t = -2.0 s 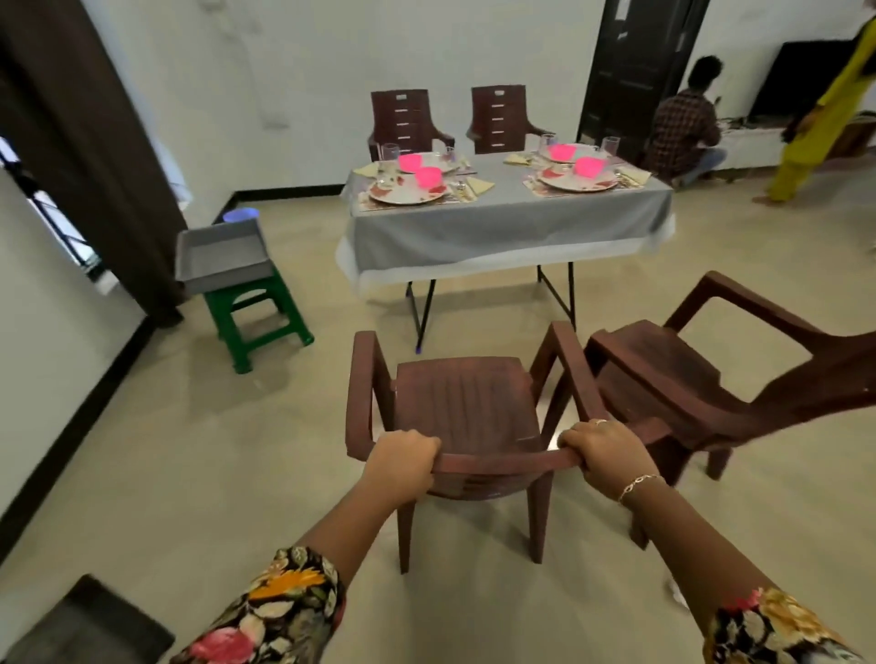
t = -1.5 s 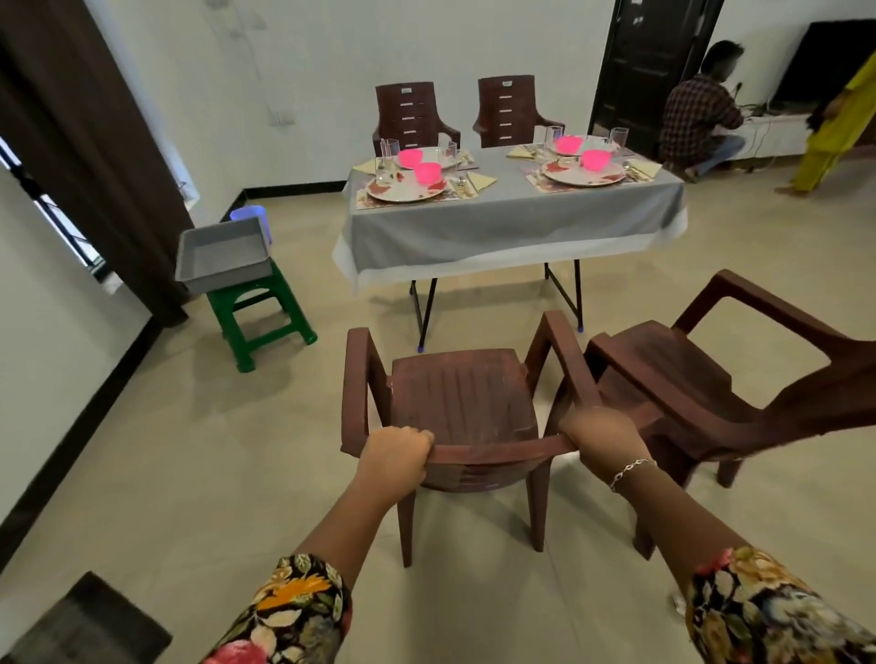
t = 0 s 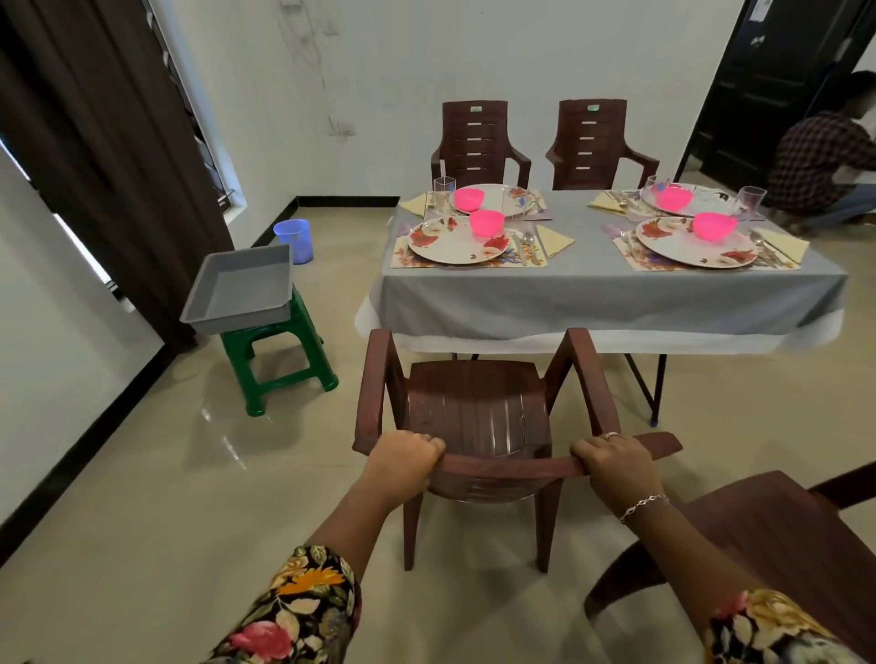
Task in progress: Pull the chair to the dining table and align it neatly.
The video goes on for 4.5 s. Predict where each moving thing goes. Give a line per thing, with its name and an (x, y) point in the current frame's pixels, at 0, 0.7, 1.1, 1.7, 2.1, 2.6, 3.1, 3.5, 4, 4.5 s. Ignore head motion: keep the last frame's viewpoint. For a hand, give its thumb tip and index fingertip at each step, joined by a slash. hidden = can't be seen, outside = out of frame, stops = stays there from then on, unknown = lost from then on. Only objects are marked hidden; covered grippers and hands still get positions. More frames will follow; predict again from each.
brown plastic armchair: (482, 438) (481, 420) (482, 417) (476, 406) (497, 423) stops
brown plastic armchair: (773, 548) (773, 548) (773, 548) (773, 548) (773, 548) (773, 548) (773, 548) outside outside outside
left hand: (435, 450)/(439, 441) (437, 411)/(440, 406) (435, 404)/(438, 400) (431, 463)/(438, 415) outside/(547, 607) outside unknown
right hand: (588, 463)/(585, 472) (581, 428)/(570, 428) (580, 418)/(571, 422) (635, 518)/(610, 445) outside/(729, 648) outside unknown

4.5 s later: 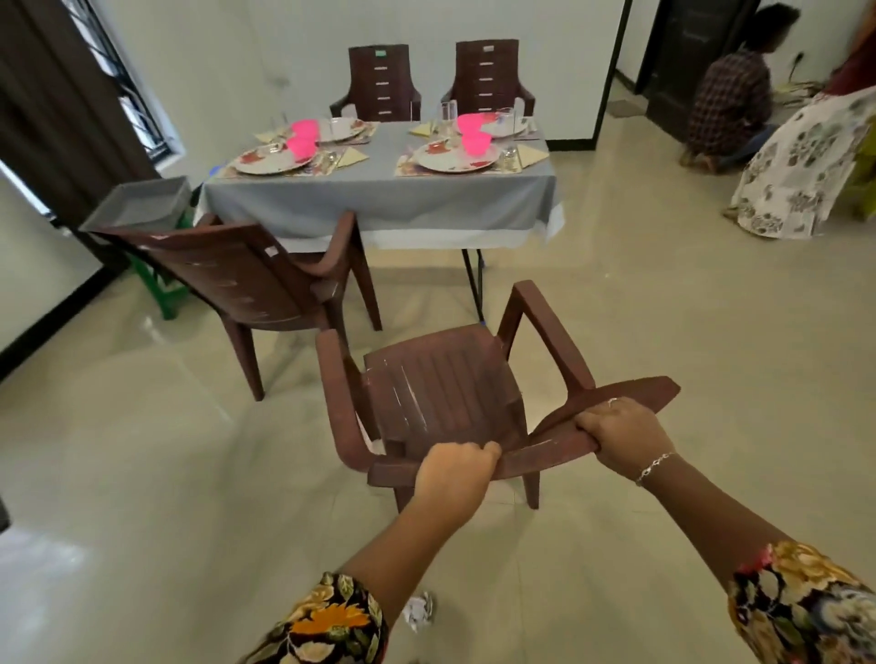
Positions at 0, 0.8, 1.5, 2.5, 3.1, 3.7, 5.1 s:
brown plastic armchair: (458, 418) (476, 383) (474, 367) (459, 298) (455, 287) (453, 287) (382, 349)
left hand: (473, 457)/(489, 440) (422, 378)/(430, 374) (421, 373)/(420, 365) (406, 249)/(407, 251) (403, 240)/(403, 243) (404, 235)/(407, 237) (633, 238)/(627, 223)
right hand: (599, 447)/(587, 447) (556, 429)/(543, 410) (533, 383)/(532, 371) (489, 270)/(486, 258) (490, 254)/(484, 243) (488, 252)/(480, 241) (693, 255)/(675, 225)

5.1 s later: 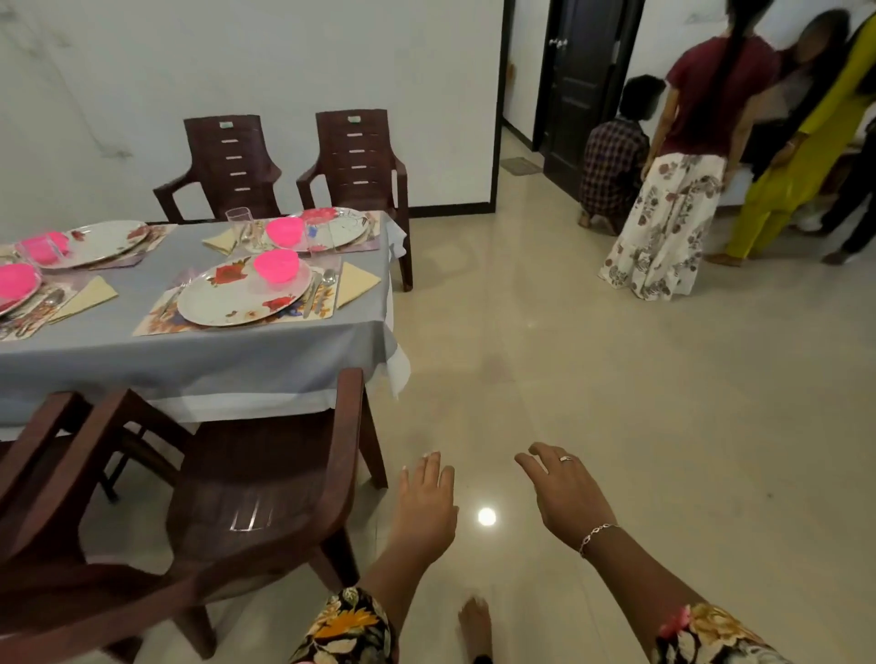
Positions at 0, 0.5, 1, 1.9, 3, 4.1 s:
left hand: (455, 495)/(449, 457) (457, 328)/(448, 309) (480, 276)/(468, 258) (449, 190)/(443, 183) (408, 130)/(401, 131) (355, 104)/(350, 109)
right hand: (557, 521)/(522, 467) (523, 340)/(502, 309) (520, 257)/(503, 232) (482, 178)/(471, 168) (433, 128)/(425, 121) (362, 111)/(356, 111)

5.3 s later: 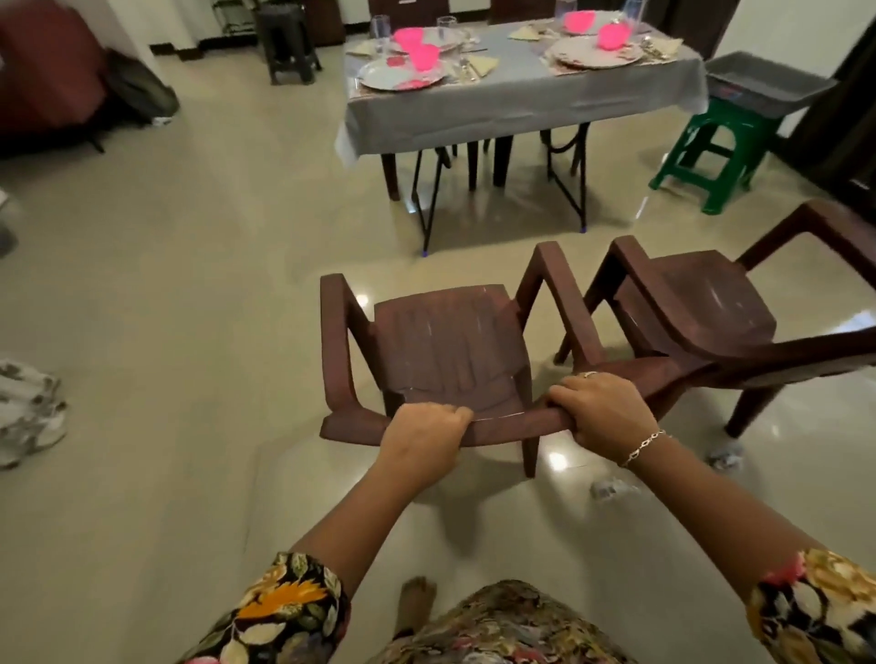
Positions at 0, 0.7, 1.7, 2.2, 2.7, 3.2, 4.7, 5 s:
brown plastic armchair: (458, 376) (458, 369) (438, 283) (439, 241) (443, 215) (444, 204) stops
left hand: (459, 421)/(468, 406) (425, 436)/(439, 427) (401, 245)/(411, 242) (412, 186)/(420, 183) (423, 152)/(430, 149) (423, 141)/(430, 139) (478, 249)/(483, 217) (569, 277)/(577, 245)
right hand: (578, 428)/(561, 414) (553, 392)/(541, 398) (488, 249)/(476, 248) (489, 206)/(477, 192) (493, 166)/(482, 153) (490, 155)/(480, 143) (551, 271)/(537, 233) (649, 301)/(640, 269)

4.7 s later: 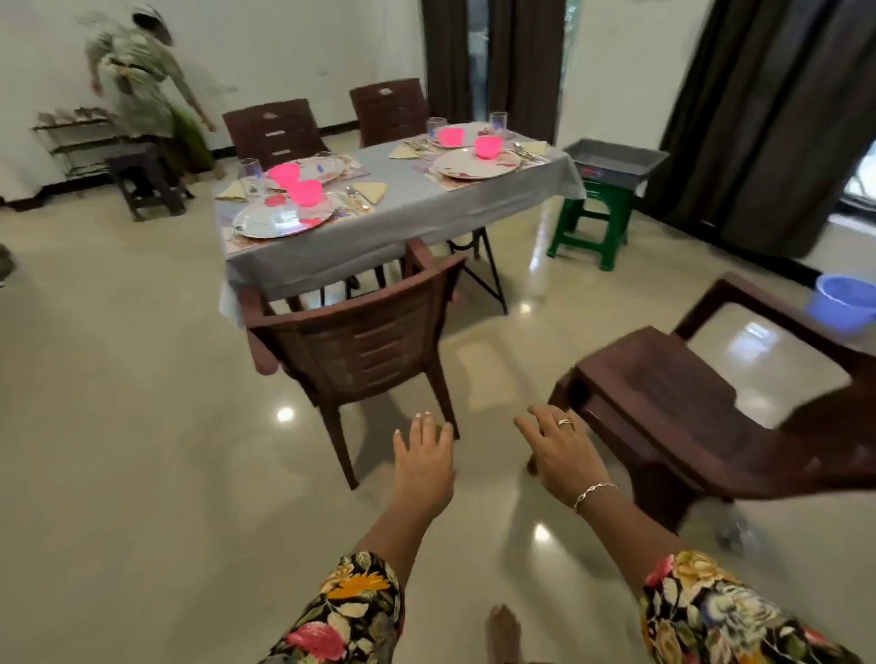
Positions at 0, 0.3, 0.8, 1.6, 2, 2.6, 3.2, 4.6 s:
brown plastic armchair: (725, 418) (725, 418) (725, 418) (763, 412) (758, 420) (787, 421) (762, 383) (621, 253)
left hand: (452, 460)/(445, 413) (591, 492)/(583, 441) outside outside outside outside outside (651, 247)/(654, 241)
right hand: (553, 467)/(523, 426) (712, 516)/(685, 475) outside outside outside outside outside (695, 229)/(696, 217)

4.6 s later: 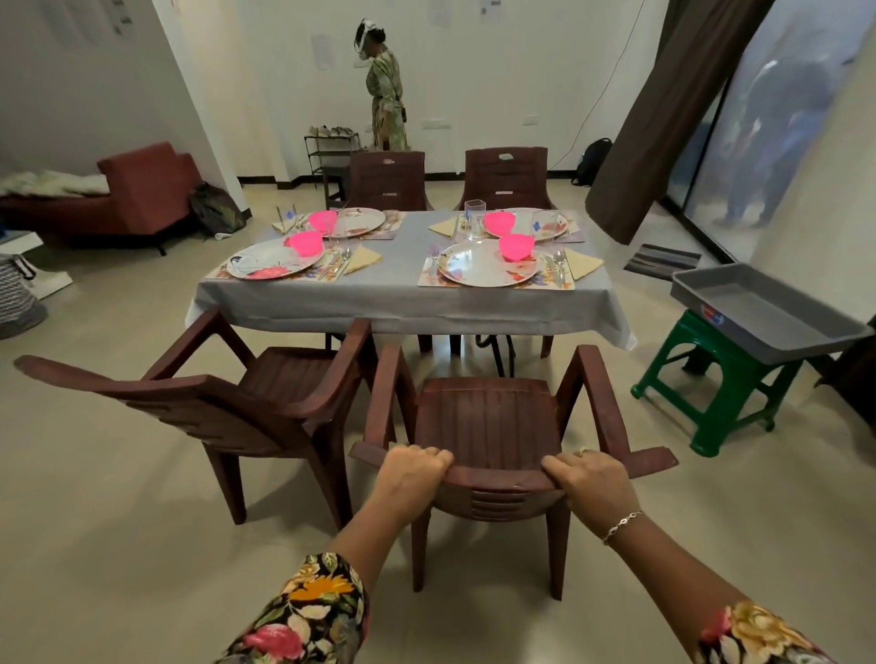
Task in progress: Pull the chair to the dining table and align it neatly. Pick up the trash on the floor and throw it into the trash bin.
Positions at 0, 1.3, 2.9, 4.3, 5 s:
brown plastic armchair: (490, 459) (491, 420) (494, 414) (494, 414) hidden
left hand: (432, 486)/(436, 481) (436, 443)/(442, 423) unknown
right hand: (559, 497)/(551, 480) (549, 424)/(540, 411) (422, 555)/(405, 524) outside outside

